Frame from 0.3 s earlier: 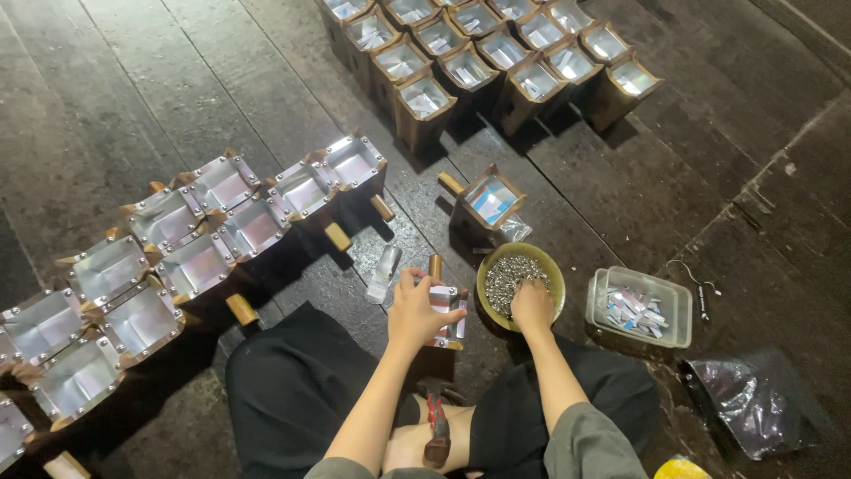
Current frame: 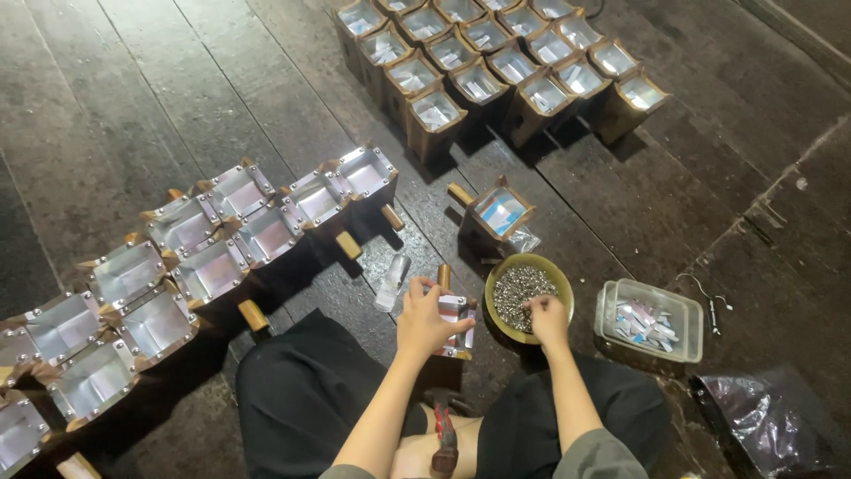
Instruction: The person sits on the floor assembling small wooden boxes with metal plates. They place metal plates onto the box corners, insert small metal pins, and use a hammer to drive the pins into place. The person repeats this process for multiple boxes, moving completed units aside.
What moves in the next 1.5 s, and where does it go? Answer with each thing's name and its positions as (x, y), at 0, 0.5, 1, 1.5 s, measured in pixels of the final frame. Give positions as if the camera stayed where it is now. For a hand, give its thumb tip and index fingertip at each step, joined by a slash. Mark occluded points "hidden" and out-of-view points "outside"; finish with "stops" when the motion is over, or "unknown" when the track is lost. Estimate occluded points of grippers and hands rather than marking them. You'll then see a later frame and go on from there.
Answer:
small metal pin: hidden hidden (519, 310) (532, 298)
right hand: (534, 299)/(529, 302) (520, 312)/(527, 305) (518, 311)/(523, 310) (530, 300)/(534, 301)

